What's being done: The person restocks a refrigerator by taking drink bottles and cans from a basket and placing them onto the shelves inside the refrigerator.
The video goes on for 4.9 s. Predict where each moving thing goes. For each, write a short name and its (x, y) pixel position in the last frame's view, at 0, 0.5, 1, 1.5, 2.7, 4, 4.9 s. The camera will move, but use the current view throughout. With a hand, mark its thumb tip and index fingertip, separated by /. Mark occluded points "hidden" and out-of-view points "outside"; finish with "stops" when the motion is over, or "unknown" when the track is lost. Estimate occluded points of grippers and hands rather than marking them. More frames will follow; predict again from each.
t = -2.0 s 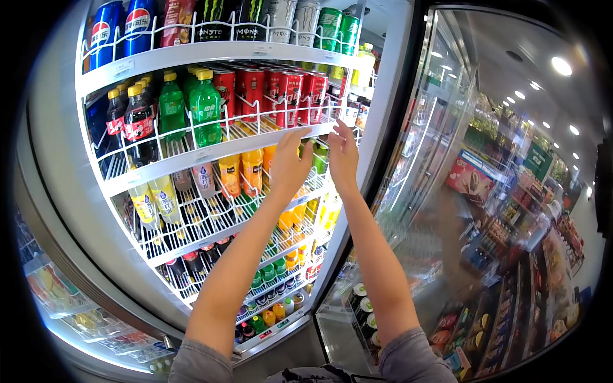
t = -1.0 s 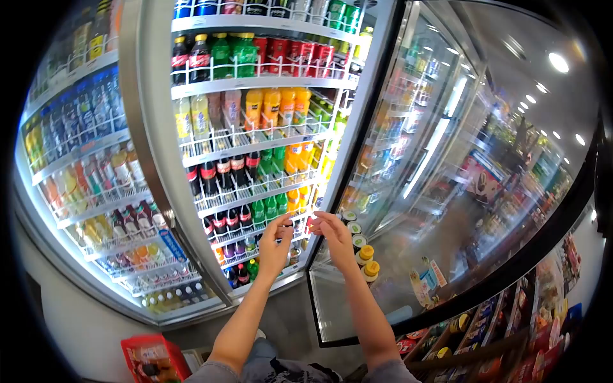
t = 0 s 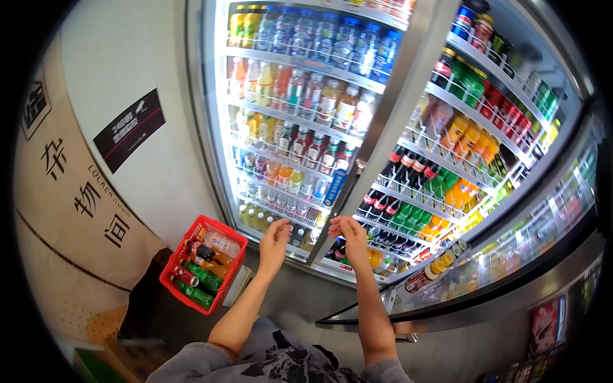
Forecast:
red cola can: (186, 277) (186, 277) (186, 277) (186, 277) (179, 268) (333, 205) (329, 194)
glass refrigerator door: (508, 244) (508, 244) (508, 244) (508, 244) (508, 244) (508, 244) (465, 161)
left hand: (287, 230)/(288, 221) (220, 209)/(222, 203) (167, 227)/(170, 223) (177, 281)/(173, 278) (179, 269)/(181, 270) (340, 224)/(328, 203) (333, 207)/(327, 186)
right hand: (343, 220)/(332, 222) (299, 187)/(292, 192) (196, 201)/(194, 208) (177, 254)/(174, 255) (181, 273)/(184, 263) (339, 232)/(346, 210) (364, 180)/(360, 192)

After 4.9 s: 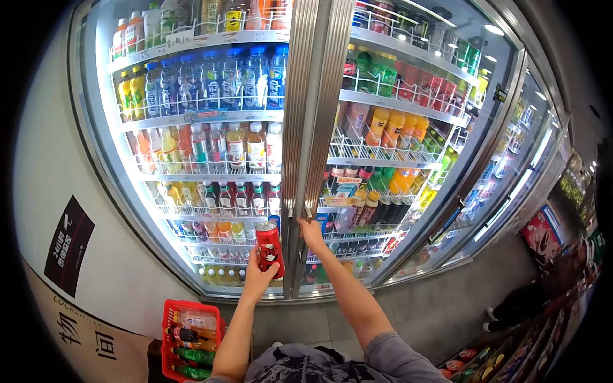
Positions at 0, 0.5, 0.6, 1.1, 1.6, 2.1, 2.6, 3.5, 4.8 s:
red cola can: (269, 250) (268, 270) (265, 270) (273, 262) (326, 308) (408, 337) (433, 322) (408, 162) (420, 75)
glass refrigerator door: (397, 158) (397, 163) (396, 161) (394, 174) (419, 218) (473, 256) (518, 246) stops
left hand: (277, 265)/(263, 245) (273, 286)/(263, 265) (270, 286)/(260, 265) (280, 281)/(267, 259) (337, 325)/(321, 302) (410, 355)/(402, 329) (433, 336)/(429, 315) (402, 169)/(398, 155) (409, 83)/(409, 72)
right hand: (299, 217)/(300, 229) (301, 219)/(300, 228) (301, 218)/(300, 227) (307, 244)/(308, 255) (356, 316)/(355, 326) (448, 356)/(435, 362) (438, 344)/(451, 335) (412, 175)/(418, 164) (413, 85)/(421, 81)

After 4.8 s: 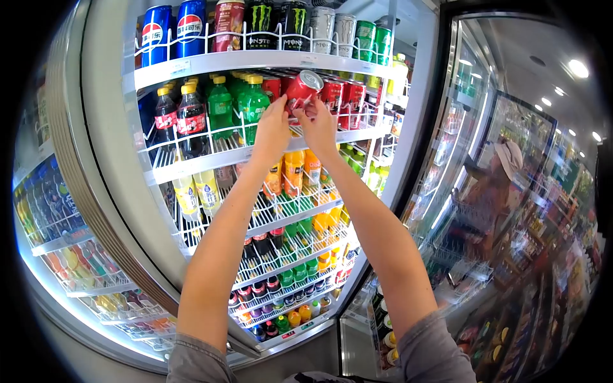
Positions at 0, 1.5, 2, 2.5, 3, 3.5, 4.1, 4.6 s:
red cola can: (302, 94) (287, 110) stops
left hand: (285, 113)/(283, 96) (321, 274)/(318, 251) (312, 366)/(307, 352) outside outside unknown
right hand: (295, 112)/(307, 100) (333, 279)/(335, 263) (362, 360)/(355, 351) outside outside outside outside outside

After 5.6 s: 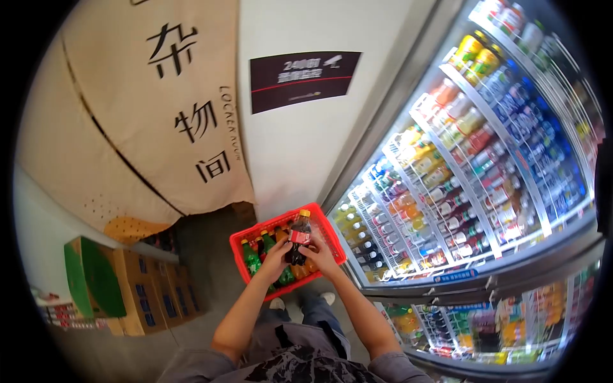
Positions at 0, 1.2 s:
small cola bottle with yellow cap: (299, 238) (432, 330)
left hand: (289, 241)/(293, 234) (433, 352)/(440, 328)
right hand: (301, 247)/(302, 238) (436, 351)/(446, 336)

